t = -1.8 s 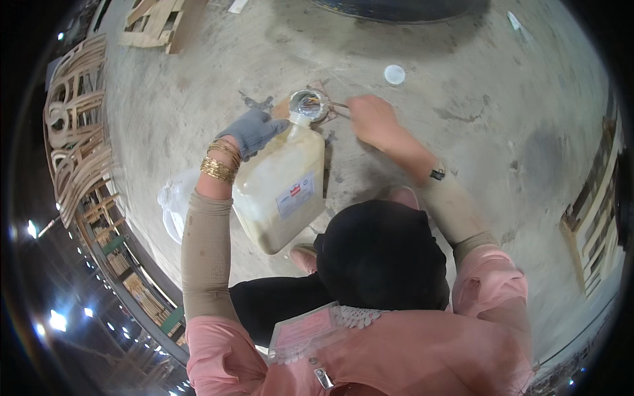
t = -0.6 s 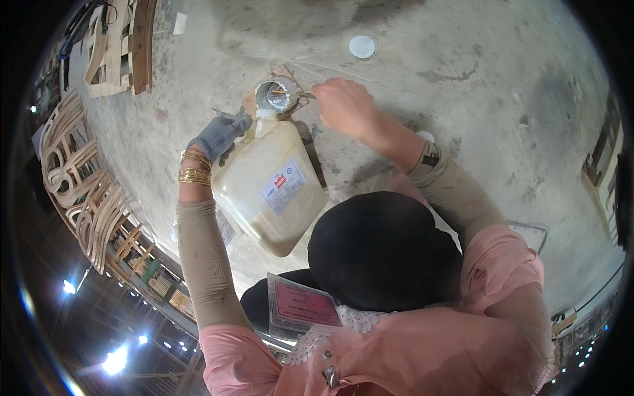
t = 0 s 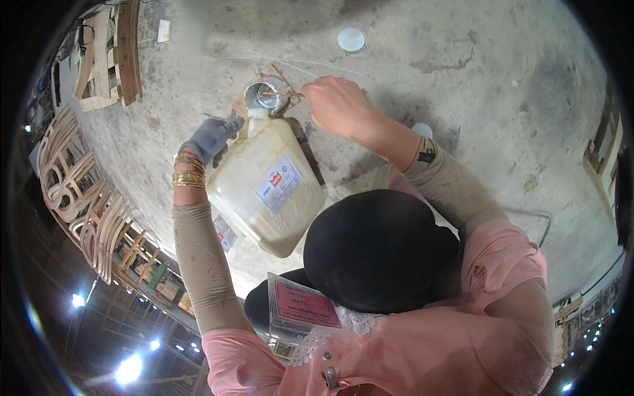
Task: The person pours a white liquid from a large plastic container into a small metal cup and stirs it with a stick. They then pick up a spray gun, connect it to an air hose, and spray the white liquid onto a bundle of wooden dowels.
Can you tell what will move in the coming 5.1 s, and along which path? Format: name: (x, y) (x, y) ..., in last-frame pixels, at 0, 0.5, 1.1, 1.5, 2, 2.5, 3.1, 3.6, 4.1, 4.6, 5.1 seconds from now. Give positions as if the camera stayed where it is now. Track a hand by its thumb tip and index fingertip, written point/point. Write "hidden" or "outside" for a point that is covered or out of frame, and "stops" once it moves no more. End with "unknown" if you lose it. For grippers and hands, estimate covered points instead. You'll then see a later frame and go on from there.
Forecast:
right hand: (322, 103)/(316, 99) (319, 103)/(314, 101) (321, 103)/(314, 100) (318, 100)/(311, 98) (315, 100)/(311, 99) (312, 103)/(312, 103) (316, 99)/(311, 97) (316, 99)/(310, 96) (315, 99)/(309, 96) (312, 98)/(306, 94) (311, 96)/(305, 92)

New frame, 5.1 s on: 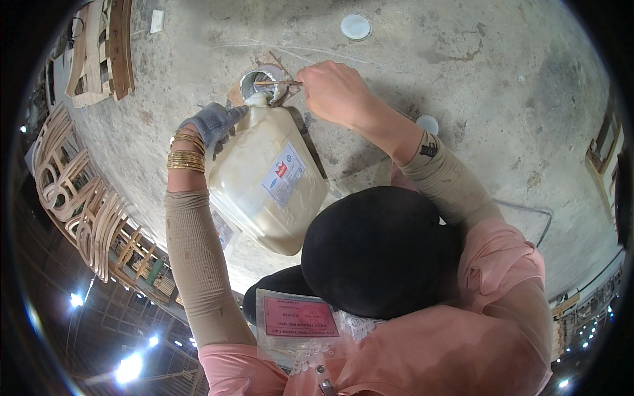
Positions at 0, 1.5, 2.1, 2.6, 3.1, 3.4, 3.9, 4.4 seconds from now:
left hand: (248, 108)/(230, 136) (252, 110)/(234, 133) (260, 105)/(242, 130) (260, 103)/(242, 129) (254, 109)/(239, 130) (255, 108)/(239, 130) (252, 110)/(237, 131) (253, 113)/(236, 130)

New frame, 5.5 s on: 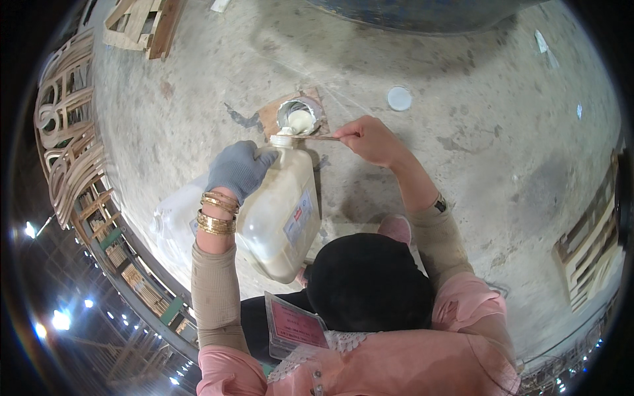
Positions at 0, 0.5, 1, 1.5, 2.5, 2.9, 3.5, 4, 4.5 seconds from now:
yellowish plastic jug: (279, 209) (276, 204) (273, 205) (261, 217) (185, 110) (171, 125) stops
thin stirring stick: (310, 137) (308, 132) (307, 132) (325, 125) (315, 142) (319, 125) (318, 128) (322, 130) (343, 129)
white round jug cap: (399, 99) (399, 99) (399, 99) (399, 99) (399, 99) (399, 99) (241, 79) (129, 96) hidden
left hand: (274, 153)/(255, 162) (268, 153)/(248, 165) (257, 161)/(240, 169) (229, 199)/(222, 198) (136, 126)/(127, 117) (246, 107)/(236, 86) (393, 88)/(401, 75) (143, 92)/(130, 76) (109, 167)/(87, 146)
right hand: (344, 139)/(336, 135) (349, 136)/(340, 133) (348, 136)/(338, 130) (357, 133)/(351, 128) (352, 159)/(344, 148) (354, 153)/(344, 135) (356, 163)/(352, 152) (358, 156)/(346, 140) (376, 155)/(367, 140)

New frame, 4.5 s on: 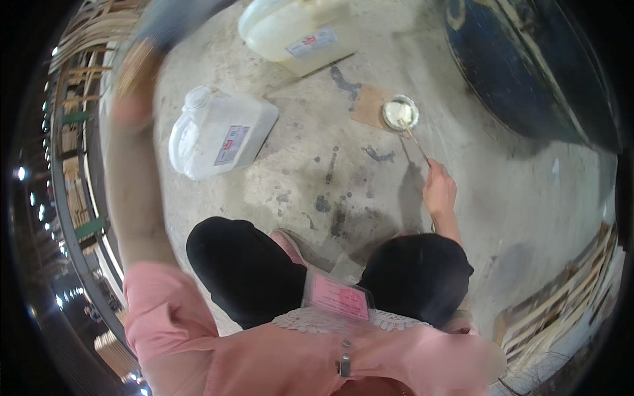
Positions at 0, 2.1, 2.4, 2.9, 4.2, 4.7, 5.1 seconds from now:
white plastic jug: (221, 133) (347, 155) (343, 150) stops
thin stirring stick: (417, 143) (417, 133) (418, 133) (424, 121) (429, 120) stops
left hand: outside (381, 117)/(350, 107) (383, 111)/(353, 99) (385, 108)/(355, 97) (383, 109)/(354, 100) stops
right hand: (431, 174)/(431, 160) (431, 157)/(425, 145) (431, 156)/(426, 143) (425, 145)/(420, 141) (425, 143)/(421, 139) (434, 147)/(428, 143) (432, 153)/(426, 143)

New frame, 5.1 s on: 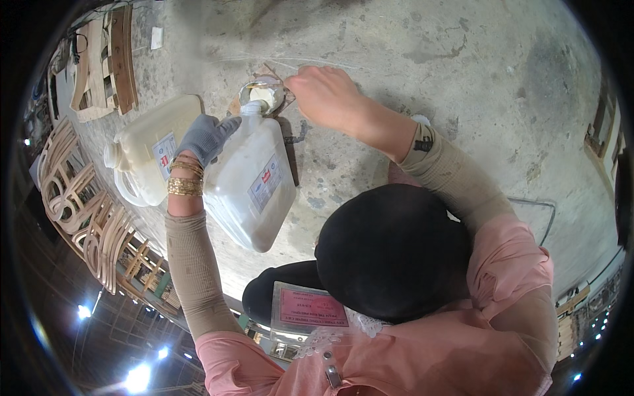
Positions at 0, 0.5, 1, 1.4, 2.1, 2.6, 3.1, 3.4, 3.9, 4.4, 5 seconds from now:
white plastic jug: (251, 180) (251, 181) (252, 182) (252, 181) (246, 182) (242, 200) (211, 187) (205, 189) (191, 196) stops
thin stirring stick: (274, 73) (269, 93) (266, 99) (267, 106) (256, 105) (275, 99) (306, 96) (260, 82) (246, 112) (256, 104) (267, 107)
white round jug cap: (420, 121) (420, 121) (420, 121) (420, 121) (420, 121) (420, 121) (420, 121) (420, 121) hidden hidden (144, 191)
left hand: (240, 118)/(224, 143) (241, 118)/(224, 143) (241, 118)/(223, 145) (240, 118)/(225, 145) (220, 139)/(212, 164) (209, 198)/(205, 209) (178, 213)/(181, 219) (181, 211)/(162, 215) (392, 138)/(391, 119) (198, 242)/(176, 228) (151, 192)/(140, 171)
right hand: (309, 92)/(299, 89) (313, 100)/(292, 91) (306, 104)/(290, 98) (307, 114)/(289, 105) (301, 109)/(281, 103) (315, 104)/(298, 96) (346, 109)/(329, 96) (310, 75)/(294, 71) (288, 111)/(287, 104) (292, 95)/(282, 92) (299, 98)/(291, 96)

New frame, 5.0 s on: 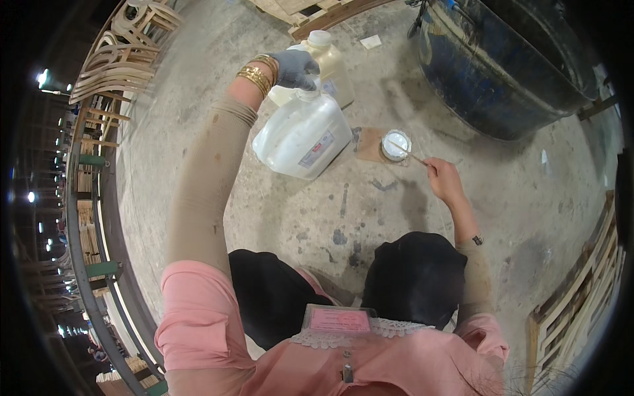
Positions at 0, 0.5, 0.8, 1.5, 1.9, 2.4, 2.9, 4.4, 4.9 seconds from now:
thin stirring stick: (409, 153) (403, 152) (425, 176) (439, 148) (485, 100) hidden hidden outside outside
small metal cup: (395, 146) (395, 146) (395, 146) (387, 158) (397, 148) hidden (49, 107) outside outside
small brown board: (374, 146) (374, 146) (384, 147) (364, 148) (374, 188) (71, 76) (62, 117) outside outside
left hand: (312, 89)/(316, 72) (309, 82)/(311, 72) (367, 141)/(371, 129) (372, 159)/(367, 140) (372, 170)/(371, 168) unknown
right hand: (432, 167)/(426, 163) (423, 170)/(419, 165) (426, 185)/(424, 179) (455, 177)/(451, 171) (541, 179)/(533, 152) unknown

